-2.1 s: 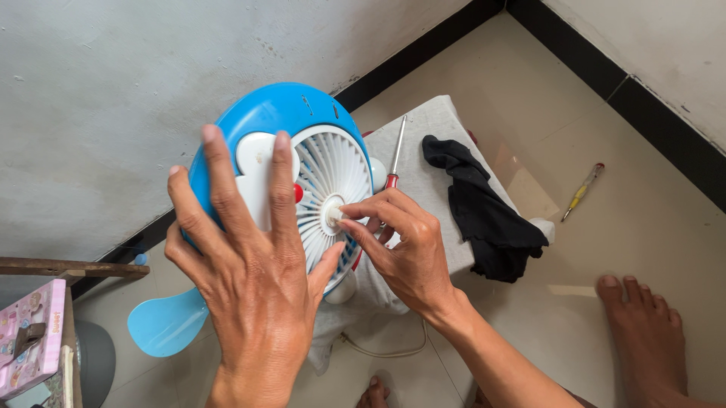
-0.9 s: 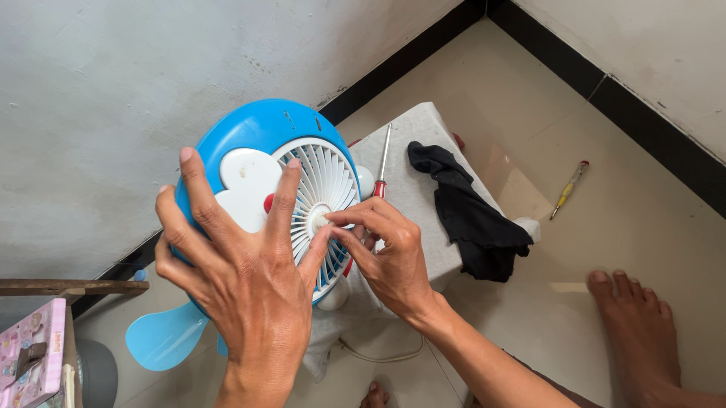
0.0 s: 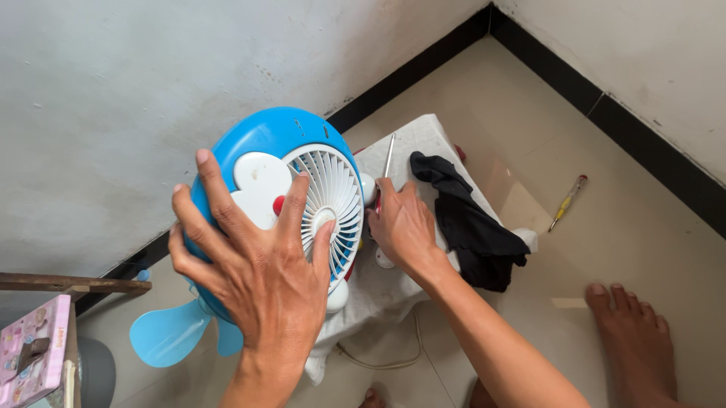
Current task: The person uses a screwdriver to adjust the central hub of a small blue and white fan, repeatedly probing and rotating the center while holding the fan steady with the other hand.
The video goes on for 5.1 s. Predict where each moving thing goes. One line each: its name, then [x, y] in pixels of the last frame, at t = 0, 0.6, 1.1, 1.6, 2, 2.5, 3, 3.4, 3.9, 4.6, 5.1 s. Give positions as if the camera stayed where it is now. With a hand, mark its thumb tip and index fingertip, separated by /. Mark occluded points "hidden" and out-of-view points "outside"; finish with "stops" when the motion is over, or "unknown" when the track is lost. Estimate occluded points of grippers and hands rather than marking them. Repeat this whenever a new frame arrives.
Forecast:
blue and white cartoon fan: [281, 213] [275, 222] [274, 218] [275, 220] [276, 221] [274, 220] stops
red-handled screwdriver: [382, 189] [405, 207] [414, 242] [403, 225] [414, 227] [407, 242] [412, 238] [407, 236] [402, 242] stops
left hand: [328, 228]/[303, 180] [321, 228]/[296, 184] [319, 224]/[295, 181] [319, 225]/[297, 180] [318, 229]/[295, 188] [318, 227]/[292, 190] [317, 228]/[295, 192] [318, 228]/[296, 194] [319, 245]/[297, 196] [311, 240]/[293, 194] [314, 238]/[293, 193]
right hand: [374, 214]/[382, 183] [412, 222]/[399, 196] [425, 256]/[409, 233] [421, 241]/[414, 218] [431, 243]/[409, 223] [423, 257]/[401, 238] [428, 254]/[402, 232] [419, 249]/[399, 231] [419, 255]/[396, 237] stops

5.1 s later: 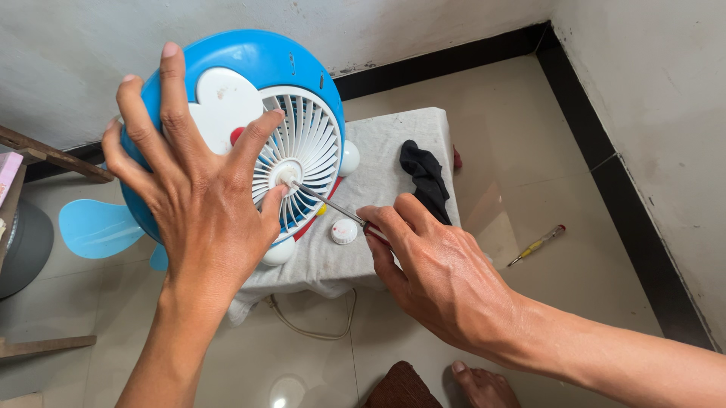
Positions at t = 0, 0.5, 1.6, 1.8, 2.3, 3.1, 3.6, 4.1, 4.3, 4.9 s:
left hand: [282, 188]/[276, 131] [283, 187]/[277, 131] [280, 190]/[276, 133] [282, 191]/[276, 134] [282, 190]/[277, 133] [283, 191]/[280, 134] [282, 190]/[279, 133] [281, 191]/[280, 132] [283, 189]/[280, 133] [295, 214]/[275, 95]
right hand: [372, 245]/[367, 217] [373, 247]/[399, 224] [349, 236]/[385, 211] [355, 227]/[399, 227] [354, 229]/[394, 227] [363, 223]/[404, 236] [349, 228]/[394, 230] [355, 238]/[385, 215] [353, 229]/[389, 224] [356, 238]/[372, 222]

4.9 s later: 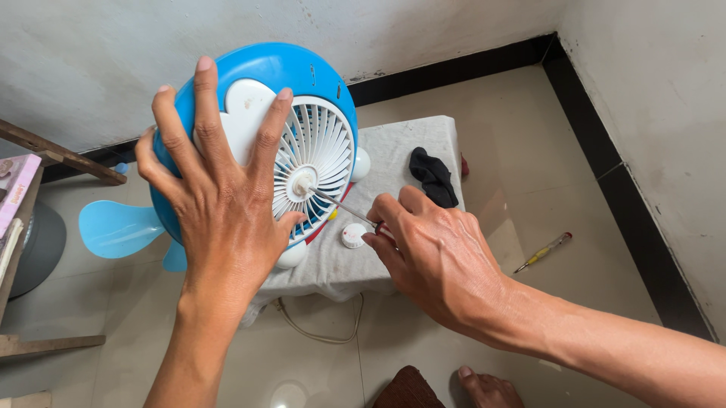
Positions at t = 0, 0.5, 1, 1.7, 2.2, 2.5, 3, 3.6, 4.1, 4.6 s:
red-handled screwdriver: [377, 227] [377, 225] [377, 223] [363, 211] [368, 215] [381, 223] [365, 218] [372, 221] [372, 213] [371, 205]
left hand: [306, 215]/[291, 99] [307, 214]/[289, 100] [308, 212]/[290, 98] [302, 197]/[281, 96] [296, 195]/[268, 95] [296, 198]/[270, 98] [295, 194]/[266, 91] [296, 193]/[270, 96] [264, 143]/[231, 71] [263, 111]/[247, 48]
right hand: [368, 238]/[383, 223] [350, 242]/[377, 198] [359, 228]/[372, 212] [378, 235]/[361, 204] [358, 221]/[346, 201] [366, 203]/[354, 218] [402, 252]/[351, 194] [365, 232]/[347, 209] [403, 192]/[407, 159] [373, 173]/[321, 131]

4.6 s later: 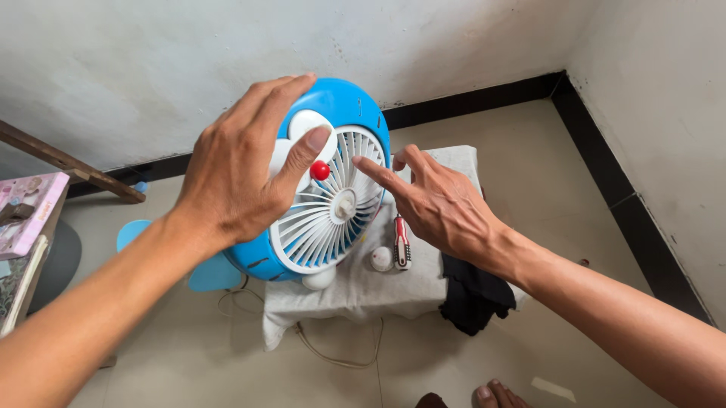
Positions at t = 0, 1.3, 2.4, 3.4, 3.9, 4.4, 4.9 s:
blue and white cartoon fan: [315, 181] [295, 187] [290, 190] [301, 186] stops
red-handled screwdriver: [400, 224] [400, 224] [406, 218] [439, 252] [426, 244] [423, 242] [419, 241]
left hand: [322, 135]/[306, 80] [311, 133]/[308, 98] [285, 117]/[300, 92] [276, 117]/[303, 89] stops
right hand: [402, 194]/[359, 155] [375, 234]/[381, 223] [407, 231]/[416, 213] [453, 276]/[451, 243] [438, 269]/[437, 238] [437, 266]/[431, 232] [425, 251]/[432, 240]

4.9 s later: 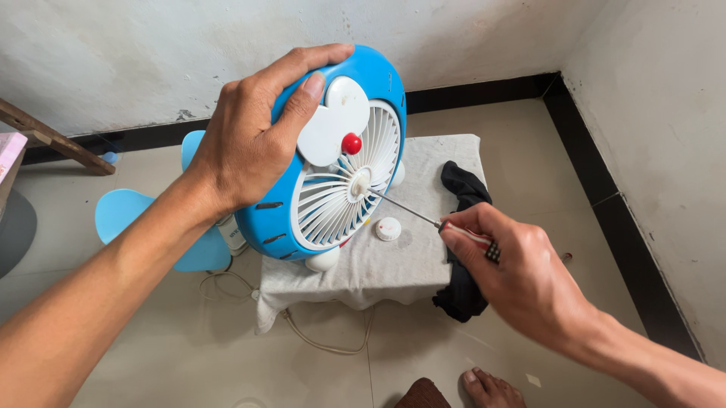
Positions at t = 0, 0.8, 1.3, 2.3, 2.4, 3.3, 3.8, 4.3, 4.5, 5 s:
red-handled screwdriver: [441, 227] [427, 216] [438, 222] [455, 198] [439, 197] [420, 206] stops
left hand: [318, 85]/[346, 57] [320, 85]/[348, 55] [323, 85]/[350, 57] [341, 144]/[349, 55] [347, 139]/[353, 56] [356, 133]/[352, 59] [355, 131]/[353, 61] [347, 111]/[351, 62] stops
right hand: [449, 237]/[453, 227] [447, 248]/[423, 207] [433, 228]/[423, 216] [451, 206]/[452, 187] [438, 214]/[442, 184] [425, 233]/[416, 222] [396, 215]/[399, 202] [392, 213]/[394, 197] [394, 216]/[386, 210] [401, 199]/[394, 172]

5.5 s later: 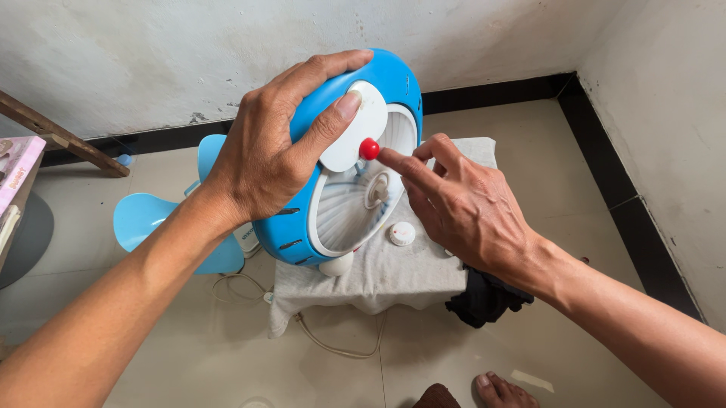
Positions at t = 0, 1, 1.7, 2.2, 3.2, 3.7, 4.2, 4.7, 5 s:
right hand: [407, 184]/[378, 146] [374, 208]/[397, 183] [378, 210]/[397, 194] [384, 209]/[389, 191] [379, 217]/[385, 188] [384, 207]/[389, 191] [414, 175]/[393, 140] [411, 292]/[373, 267] [411, 222]/[398, 177]

